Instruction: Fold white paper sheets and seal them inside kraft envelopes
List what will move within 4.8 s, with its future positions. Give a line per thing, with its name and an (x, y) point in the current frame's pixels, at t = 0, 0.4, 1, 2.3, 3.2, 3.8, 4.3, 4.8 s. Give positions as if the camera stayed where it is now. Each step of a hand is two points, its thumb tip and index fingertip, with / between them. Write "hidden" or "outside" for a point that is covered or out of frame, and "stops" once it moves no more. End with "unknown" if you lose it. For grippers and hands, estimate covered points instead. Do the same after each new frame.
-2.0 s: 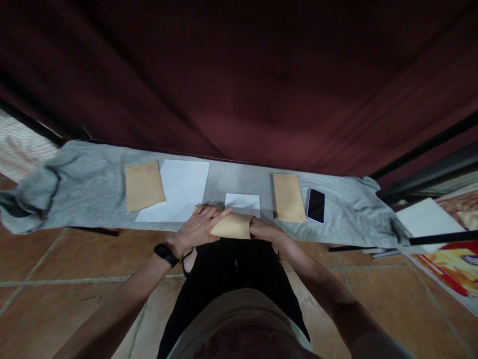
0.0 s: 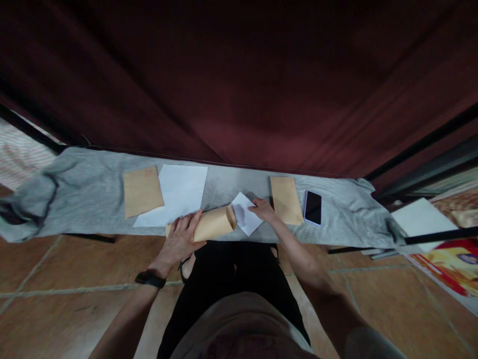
kraft envelope: (203, 225) (204, 222) (203, 224) (205, 224) (214, 222) (217, 220) stops
folded white paper: (247, 213) (259, 196) (250, 202) (247, 206) (249, 212) (248, 213) (247, 211) hidden
left hand: (202, 239)/(201, 210) (205, 236)/(200, 209) (206, 237)/(205, 210) (208, 239)/(209, 211) (216, 238)/(218, 207) (220, 236)/(222, 206) stops
right hand: (250, 208)/(250, 208) (263, 205)/(265, 199) (250, 209)/(253, 204) (257, 212)/(259, 211) (259, 216)/(259, 218) (252, 217)/(251, 219) (247, 222)/(246, 225) unknown

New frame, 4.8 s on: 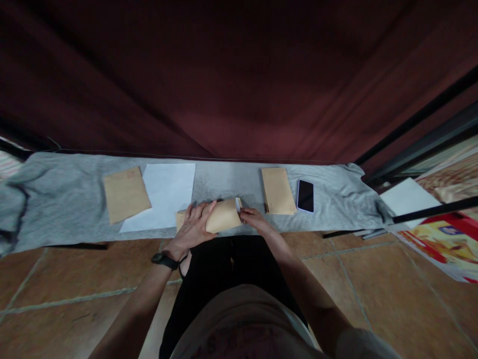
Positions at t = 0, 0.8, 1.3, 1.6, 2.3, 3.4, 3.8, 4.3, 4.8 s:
kraft envelope: (211, 217) (212, 218) (212, 218) (214, 217) (225, 190) (223, 196) stops
left hand: (216, 233)/(215, 202) (216, 233)/(216, 202) (216, 233)/(216, 203) (216, 233)/(217, 202) (218, 211)/(208, 204) (221, 211)/(215, 203) (228, 184)/(230, 173) (233, 193)/(237, 183) (236, 210)/(243, 200)

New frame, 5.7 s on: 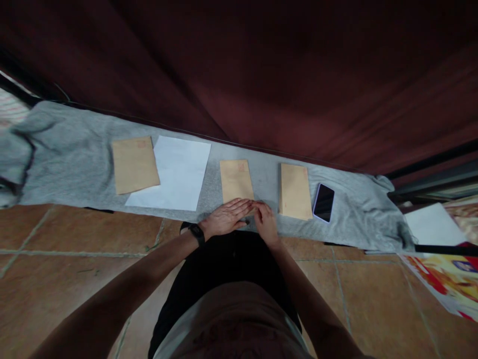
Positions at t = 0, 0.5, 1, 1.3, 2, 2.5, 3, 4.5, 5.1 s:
left hand: (246, 225)/(253, 209) (245, 225)/(253, 212) (244, 222)/(254, 213) (243, 224)/(253, 216) (241, 222)/(252, 216) (241, 222)/(250, 215) (242, 222)/(244, 219) (236, 214)/(238, 211) (233, 221)/(241, 210)
right hand: (257, 211)/(250, 205) (235, 187)/(231, 176) (233, 187)/(228, 176) (236, 199)/(226, 191) (228, 181)/(221, 172) (234, 198)/(224, 192) (239, 210)/(231, 201) (250, 210)/(248, 210) (242, 215)/(237, 207)

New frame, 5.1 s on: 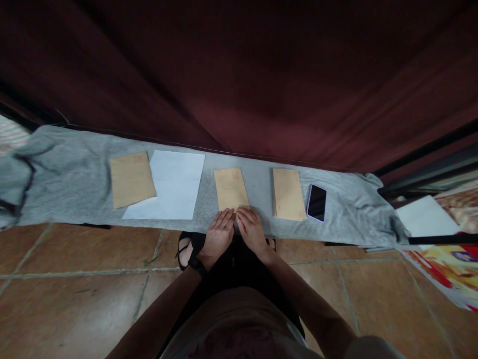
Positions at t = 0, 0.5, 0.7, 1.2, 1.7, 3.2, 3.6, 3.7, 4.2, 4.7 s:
kraft envelope: (232, 192) (231, 192) (231, 192) (232, 193) (231, 192) (231, 192) (232, 193) (231, 192) (233, 185) (243, 192)
left hand: (229, 227)/(236, 215) (232, 232)/(233, 214) (232, 232)/(231, 214) (237, 233)/(235, 213) (243, 234)/(242, 216) (243, 235)/(241, 218) (228, 223)/(230, 215) (227, 219)/(228, 207) (237, 208)/(227, 194) (234, 211)/(230, 198)
right hand: (237, 221)/(232, 213) (235, 233)/(236, 215) (241, 231)/(242, 214) (246, 229)/(246, 213) (240, 221)/(233, 209) (239, 221)/(232, 207) (242, 228)/(238, 213) (241, 228)/(238, 213) (242, 213)/(240, 204) (244, 213)/(242, 218)

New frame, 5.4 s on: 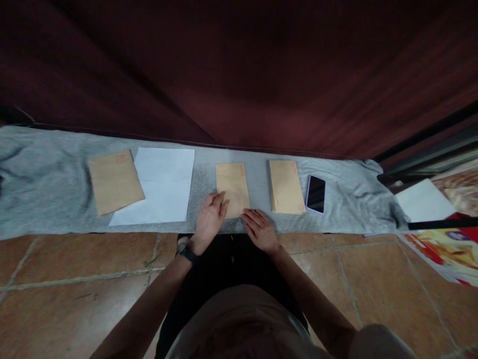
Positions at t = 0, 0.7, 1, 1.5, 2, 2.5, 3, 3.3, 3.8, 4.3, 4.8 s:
left hand: (227, 204)/(226, 193) (243, 183)/(248, 173) (245, 197)/(251, 185) (245, 214)/(252, 201) (244, 232)/(251, 213) (240, 239)/(242, 219) (238, 240)/(241, 219) (236, 240)/(242, 218) (226, 238)/(233, 218) (243, 214)/(247, 199) (245, 190)/(245, 175)
right hand: (247, 227)/(239, 216) (248, 226)/(240, 216) (249, 226)/(241, 216) (250, 225)/(242, 218) (252, 224)/(244, 220) (239, 224)/(234, 210) (237, 226)/(236, 209) (239, 228)/(240, 210) stops

